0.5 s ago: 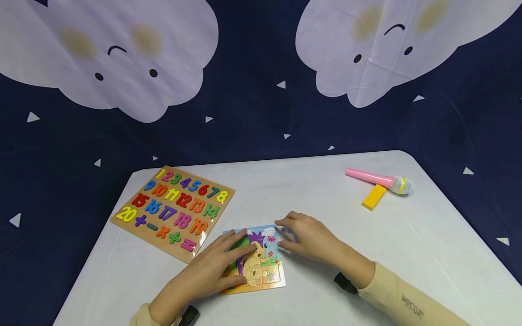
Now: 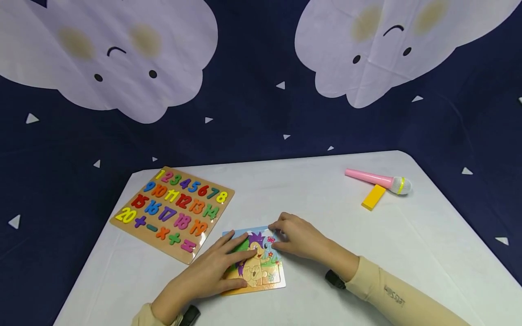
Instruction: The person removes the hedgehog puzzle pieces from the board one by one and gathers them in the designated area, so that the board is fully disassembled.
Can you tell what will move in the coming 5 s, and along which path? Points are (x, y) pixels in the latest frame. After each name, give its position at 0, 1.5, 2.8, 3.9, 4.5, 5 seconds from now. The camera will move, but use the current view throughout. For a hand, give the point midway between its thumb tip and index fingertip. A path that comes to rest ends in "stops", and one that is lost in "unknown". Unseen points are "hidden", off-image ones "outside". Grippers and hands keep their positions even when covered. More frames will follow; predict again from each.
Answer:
jigsaw piece with pink butterfly: (266, 237) (266, 238) (266, 237) (327, 231) (348, 227) (352, 228)
right hand: (271, 238) (271, 239) (271, 240) (333, 230) (354, 227) (358, 227)

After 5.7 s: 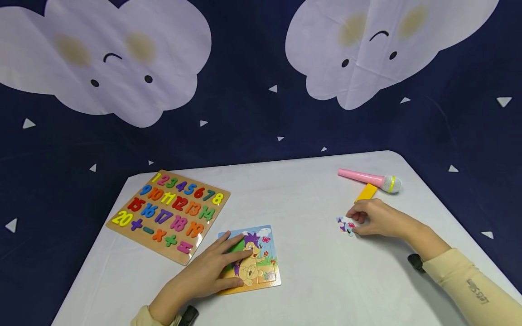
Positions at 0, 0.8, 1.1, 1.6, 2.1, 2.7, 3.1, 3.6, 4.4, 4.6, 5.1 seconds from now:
right hand: (353, 225) (333, 219) (304, 221) (272, 231) (259, 238) (257, 240) (251, 241) (250, 240) (250, 242) (250, 241) (255, 243)

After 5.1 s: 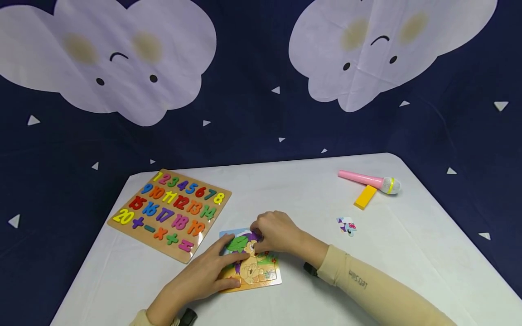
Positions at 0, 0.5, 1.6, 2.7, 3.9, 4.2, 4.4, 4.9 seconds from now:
jigsaw piece with purple hedgehog spikes: (248, 237) (263, 231) (313, 220) (322, 224) stops
right hand: (256, 242) (269, 234) (319, 222) (327, 225) (306, 223) (285, 226) (270, 228) (243, 240)

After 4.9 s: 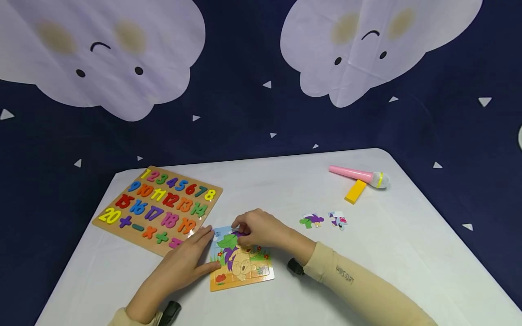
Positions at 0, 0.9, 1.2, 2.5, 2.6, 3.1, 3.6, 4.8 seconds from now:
jigsaw piece with green leaf and sky: (224, 239) (224, 239) (224, 239) (223, 238) (223, 238) (225, 236) (243, 227) (280, 222)
right hand: (235, 236) (224, 241) (224, 241) (225, 242) (225, 242) (230, 237) (245, 229) (282, 223)

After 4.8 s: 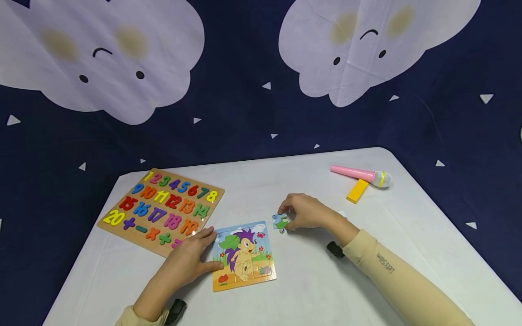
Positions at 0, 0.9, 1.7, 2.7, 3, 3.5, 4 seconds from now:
left hand: (221, 251) (222, 251) (235, 260) (248, 276) stops
right hand: (284, 223) (285, 224) (273, 227) (256, 253) stops

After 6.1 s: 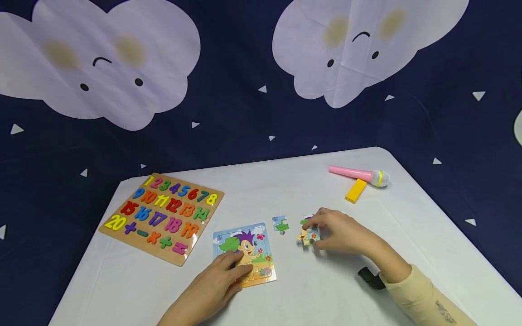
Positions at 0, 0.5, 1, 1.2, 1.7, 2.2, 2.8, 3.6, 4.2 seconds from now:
jigsaw piece with hedgehog face and flower: (308, 237) (330, 234) (337, 241) (338, 242) (344, 243) stops
right hand: (310, 238) (331, 235) (339, 242) (339, 245) (346, 245) (347, 245) (347, 246) (342, 239) (315, 232)

